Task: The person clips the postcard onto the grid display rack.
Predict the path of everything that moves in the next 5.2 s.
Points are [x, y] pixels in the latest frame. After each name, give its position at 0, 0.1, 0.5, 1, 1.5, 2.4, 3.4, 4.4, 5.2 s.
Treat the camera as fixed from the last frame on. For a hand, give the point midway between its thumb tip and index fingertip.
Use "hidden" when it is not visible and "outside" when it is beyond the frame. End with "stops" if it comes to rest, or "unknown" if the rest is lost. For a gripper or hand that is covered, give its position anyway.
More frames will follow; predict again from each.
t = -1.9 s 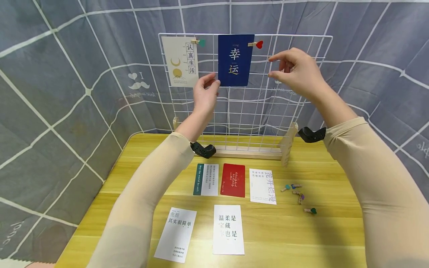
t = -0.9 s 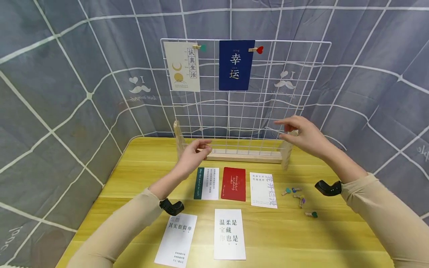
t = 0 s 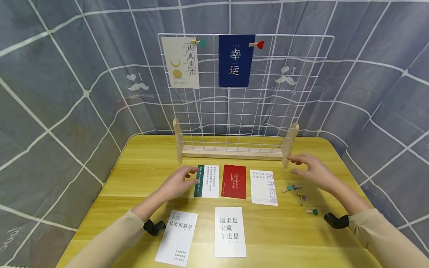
left hand: [196, 175] [194, 177] [193, 178] [200, 177] [202, 176] [203, 176] [194, 176] [187, 172] [188, 173]
right hand: [287, 164] [287, 167] [291, 177] [301, 183] [300, 184] [300, 184] [300, 185] [295, 181] [297, 177]

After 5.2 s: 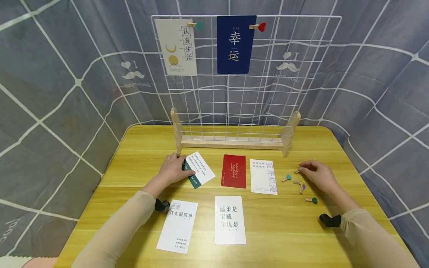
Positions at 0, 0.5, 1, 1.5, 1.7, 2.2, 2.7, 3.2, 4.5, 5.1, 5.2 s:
white and green postcard: [198, 170] [199, 170] [198, 170] [198, 170] [199, 169] [199, 170] [198, 171] [198, 160] [192, 132] [189, 116] [188, 116]
wooden clip with blue heart: [298, 171] [298, 172] [299, 172] [298, 170] [298, 171] [298, 172] [300, 170] [304, 171] [284, 141] [236, 116] [231, 115]
left hand: [187, 164] [187, 164] [187, 164] [187, 164] [187, 164] [187, 164] [182, 162] [178, 161] [171, 133] [167, 118] [167, 117]
right hand: [298, 167] [300, 171] [300, 173] [300, 172] [300, 173] [300, 173] [302, 173] [306, 174] [287, 143] [240, 119] [235, 117]

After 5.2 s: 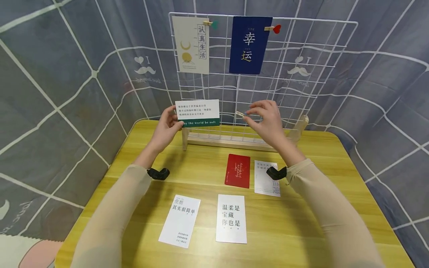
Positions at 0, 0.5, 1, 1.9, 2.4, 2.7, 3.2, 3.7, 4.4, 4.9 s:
white and green postcard: [198, 113] [196, 107] [194, 99] [193, 94] [196, 93] [196, 92] [197, 92] [199, 91] [201, 89] [202, 88]
wooden clip with blue heart: [241, 115] [232, 103] [224, 94] [220, 90] [223, 90] [223, 90] [226, 91] [228, 89] stops
left hand: [177, 113] [175, 106] [174, 100] [172, 95] [174, 94] [174, 94] [175, 93] [178, 93] [180, 92] [181, 91]
right hand: [244, 117] [235, 105] [227, 97] [222, 93] [226, 92] [226, 92] [228, 92] [231, 90] [231, 87] [230, 86]

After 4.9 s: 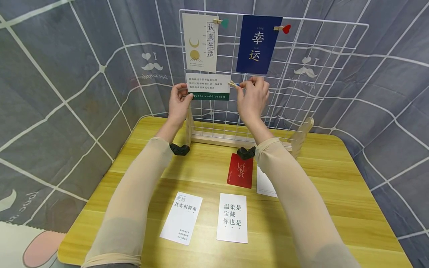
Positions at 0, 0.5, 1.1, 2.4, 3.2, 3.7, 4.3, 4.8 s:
left hand: [187, 89] [187, 89] [188, 89] [188, 87] [187, 87] [183, 87] [193, 110] [212, 133]
right hand: [236, 85] [236, 85] [235, 85] [235, 85] [237, 82] [239, 89] [251, 107] [264, 122]

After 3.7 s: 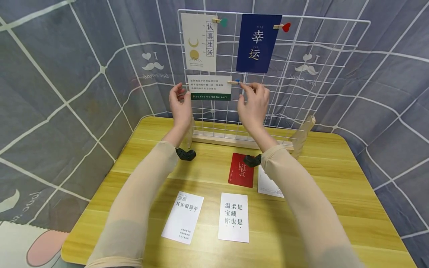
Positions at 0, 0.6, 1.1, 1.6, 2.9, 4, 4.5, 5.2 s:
left hand: [183, 87] [193, 109] [213, 132] [221, 152] [230, 162] [236, 160] [239, 161] [237, 164]
right hand: [239, 88] [252, 107] [264, 121] [269, 136] [296, 176] stops

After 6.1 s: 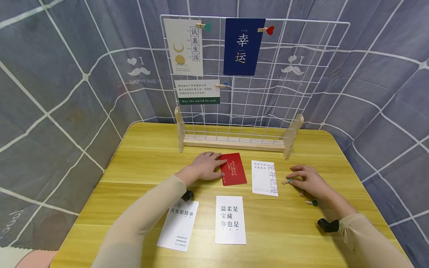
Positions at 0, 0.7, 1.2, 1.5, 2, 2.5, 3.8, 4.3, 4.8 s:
red postcard: [233, 169] [230, 165] [229, 162] [228, 165] [226, 167] [225, 166] [225, 167] [223, 170] [223, 171]
left hand: [224, 167] [220, 166] [218, 167] [216, 170] [212, 175] [214, 173] [213, 163] [211, 167] [210, 170]

